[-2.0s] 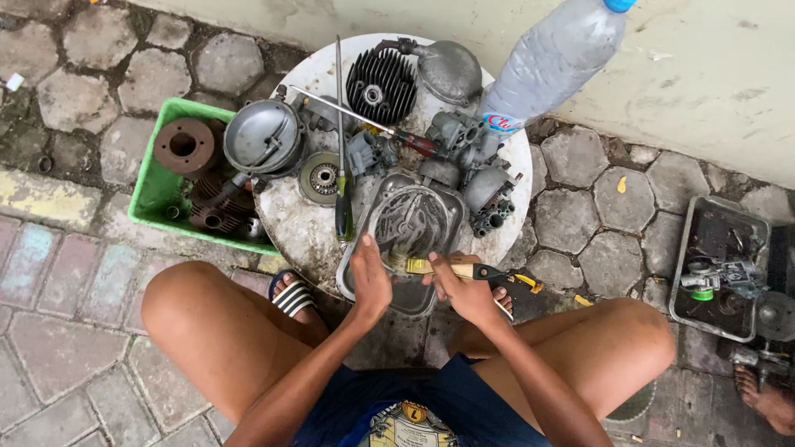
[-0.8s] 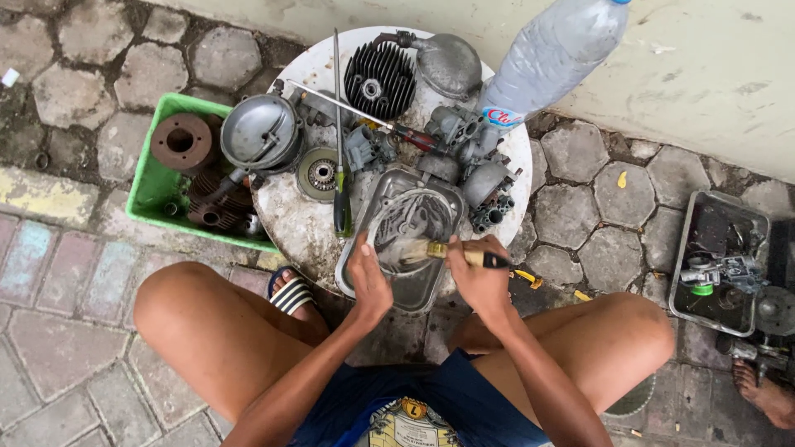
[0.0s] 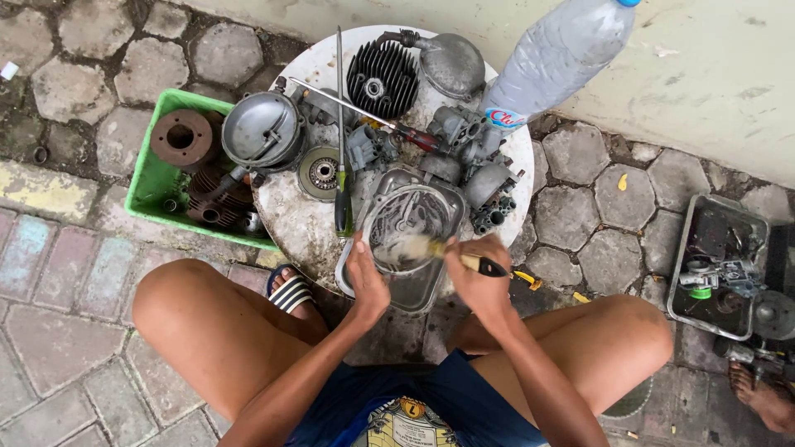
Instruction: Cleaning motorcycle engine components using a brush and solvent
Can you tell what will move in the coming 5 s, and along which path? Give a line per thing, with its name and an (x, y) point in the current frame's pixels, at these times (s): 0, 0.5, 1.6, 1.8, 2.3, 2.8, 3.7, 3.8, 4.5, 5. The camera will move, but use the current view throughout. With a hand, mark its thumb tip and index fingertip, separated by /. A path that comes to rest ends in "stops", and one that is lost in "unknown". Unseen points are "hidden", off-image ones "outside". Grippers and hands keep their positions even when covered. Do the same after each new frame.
paintbrush with black-tipped wooden handle: (452, 253) (468, 243) (446, 261) (448, 250) (463, 244) (459, 248) (444, 264) (439, 272) (444, 263) (441, 255)
left hand: (357, 244)/(366, 219) (365, 247)/(379, 230) (373, 239)/(370, 216) (376, 240)/(373, 219) (376, 242)/(377, 222) (373, 243)/(377, 227) (368, 245)/(382, 236) (364, 244)/(383, 245) (362, 243)/(383, 253) (365, 244)/(386, 266)
right hand: (456, 241)/(452, 272) (472, 225)/(467, 254) (437, 254)/(428, 285) (448, 245)/(442, 268) (462, 231)/(465, 262) (447, 232)/(440, 264) (429, 249)/(427, 276) (419, 258)/(419, 289) (428, 251)/(426, 284) (433, 245)/(434, 281)

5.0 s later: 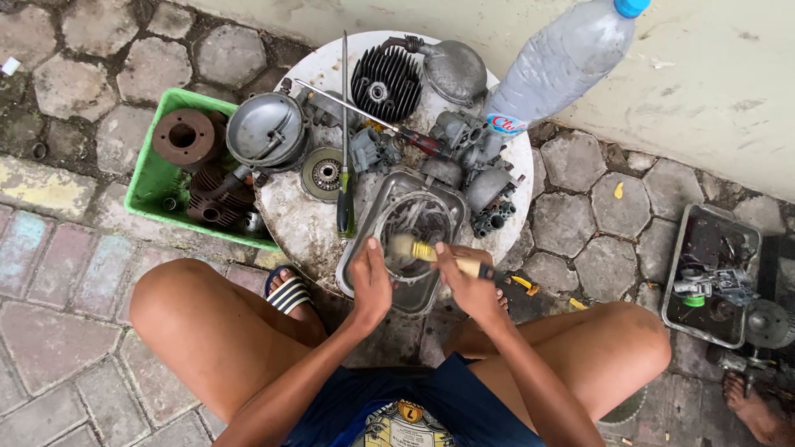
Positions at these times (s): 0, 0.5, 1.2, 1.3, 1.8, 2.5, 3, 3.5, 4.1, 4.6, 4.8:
paintbrush with black-tipped wooden handle: (442, 257) (427, 279) (441, 272) (441, 277) (463, 243) (445, 270) (454, 258) (451, 271) (454, 254) (449, 263) (455, 251)
round silver metal engine cover: (415, 236) (421, 241) (428, 250) (424, 248) (424, 248) (419, 241) (420, 244) (423, 245) (417, 240) stops
left hand: (366, 245)/(386, 267) (372, 246)/(391, 274) (389, 247)/(409, 275) (380, 242)/(403, 269) (381, 249)/(396, 279) (376, 242)/(393, 264) (375, 243)/(393, 265) (380, 245)/(398, 268) (370, 243)/(388, 265) (370, 241)/(389, 251) (372, 242)/(389, 254)
right hand: (434, 246)/(435, 282) (414, 278)/(412, 285) (428, 256)/(430, 286) (426, 263)/(421, 286) (464, 226)/(458, 247) (432, 256)/(445, 286) (447, 239)/(450, 269) (429, 258)/(434, 286) (449, 239)/(442, 269) (441, 249)/(437, 282) (454, 245)/(456, 274)

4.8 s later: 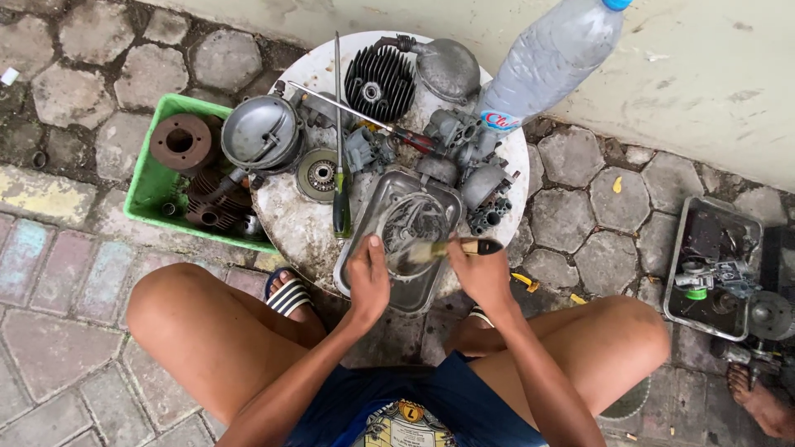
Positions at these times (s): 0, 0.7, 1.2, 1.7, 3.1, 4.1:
left hand: (368, 241)/(386, 253) (375, 243)/(380, 227) (376, 242)/(381, 229) (372, 239)/(374, 225) (372, 243)/(381, 227) (370, 244)/(374, 232)
right hand: (450, 242)/(452, 271) (447, 254)/(441, 282) (448, 235)/(451, 255) (459, 233)/(453, 256) (437, 243)/(431, 271) (446, 247)/(435, 279)

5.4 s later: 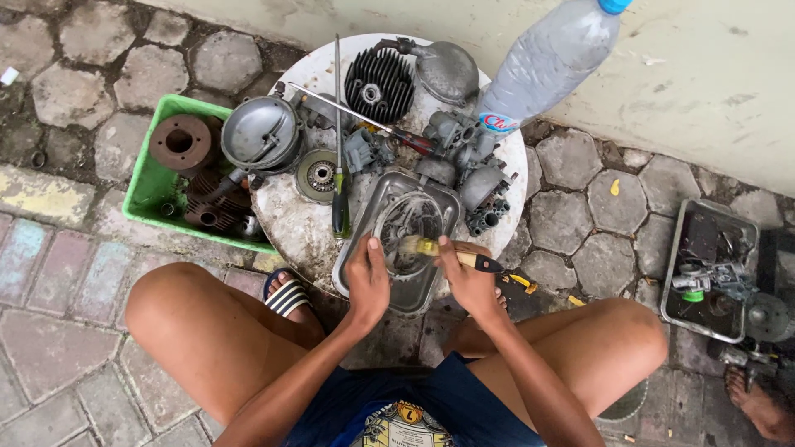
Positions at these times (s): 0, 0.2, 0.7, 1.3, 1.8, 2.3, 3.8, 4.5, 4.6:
paintbrush with black-tipped wooden handle: (451, 253) (440, 263) (450, 250) (451, 247) (444, 262) (450, 254) (460, 247) (448, 256) (438, 265)
left hand: (366, 242)/(378, 232) (365, 242)/(372, 231) (378, 241)/(382, 227) stops
right hand: (445, 238)/(433, 268) (431, 257)/(431, 286) (451, 240)/(444, 267) (449, 247)/(453, 271) (434, 255)/(439, 281) (439, 243)/(434, 271) (456, 230)/(449, 258) (440, 245)/(436, 268) (427, 260)/(426, 288)

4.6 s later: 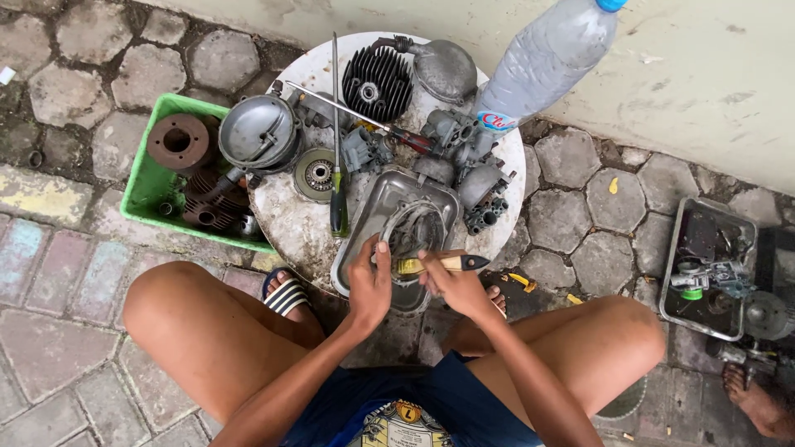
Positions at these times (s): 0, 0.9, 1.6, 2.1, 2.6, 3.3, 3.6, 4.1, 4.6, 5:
paintbrush with black-tipped wooden handle: (436, 263) (453, 244) (451, 250) (445, 257) (428, 267) (441, 244) (447, 239) (434, 253) (444, 232) (448, 239)
round silver metal engine cover: (414, 241) (408, 235) (408, 236) (406, 233) (419, 243) (422, 255) (422, 252) (416, 245) stops
left hand: (376, 243)/(381, 231) (369, 241)/(373, 227) (368, 242)/(371, 229) (367, 242)/(369, 232) (375, 241)/(398, 266) (378, 244)/(397, 276) (384, 240)/(403, 264) (377, 240)/(388, 239) (374, 243)/(381, 237) (378, 241)/(383, 232)
right hand: (425, 258)/(425, 287) (450, 242)/(451, 262) (447, 247)/(447, 275) (436, 257)/(448, 284) (415, 252)/(420, 279) (426, 226)/(426, 251) (438, 220)/(432, 243) (422, 241)/(421, 271) (444, 218)/(440, 247) (443, 223)/(446, 258)

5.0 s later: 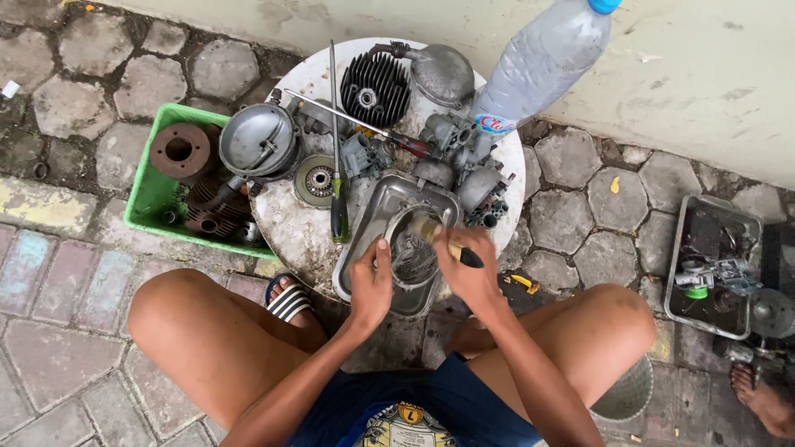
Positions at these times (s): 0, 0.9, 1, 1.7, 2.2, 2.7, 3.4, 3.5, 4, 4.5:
paintbrush with black-tipped wooden handle: (447, 242) (439, 260) (433, 271) (437, 265) (441, 256) (442, 253) (449, 247) (442, 254) (444, 250) (440, 256)
round silver metal engine cover: (416, 246) (419, 246) (418, 248) (423, 256) (415, 245) (417, 250) (413, 242) (407, 238) stops
left hand: (378, 246)/(383, 236) (377, 249)/(396, 251) (373, 247)/(396, 264) (382, 244)/(405, 261) (373, 247)/(396, 271) (373, 250)/(395, 272) (369, 248)/(385, 246) (368, 244)/(388, 257) (358, 244)/(375, 243) (357, 245)/(375, 256)
right hand: (442, 227)/(446, 261) (420, 254)/(424, 276) (419, 255)/(427, 283) (421, 264)/(430, 279) (433, 245)/(430, 269) (432, 244)/(436, 261) (447, 228)/(441, 257) (437, 241)/(436, 268) (444, 237)/(448, 269) (431, 247)/(438, 277)

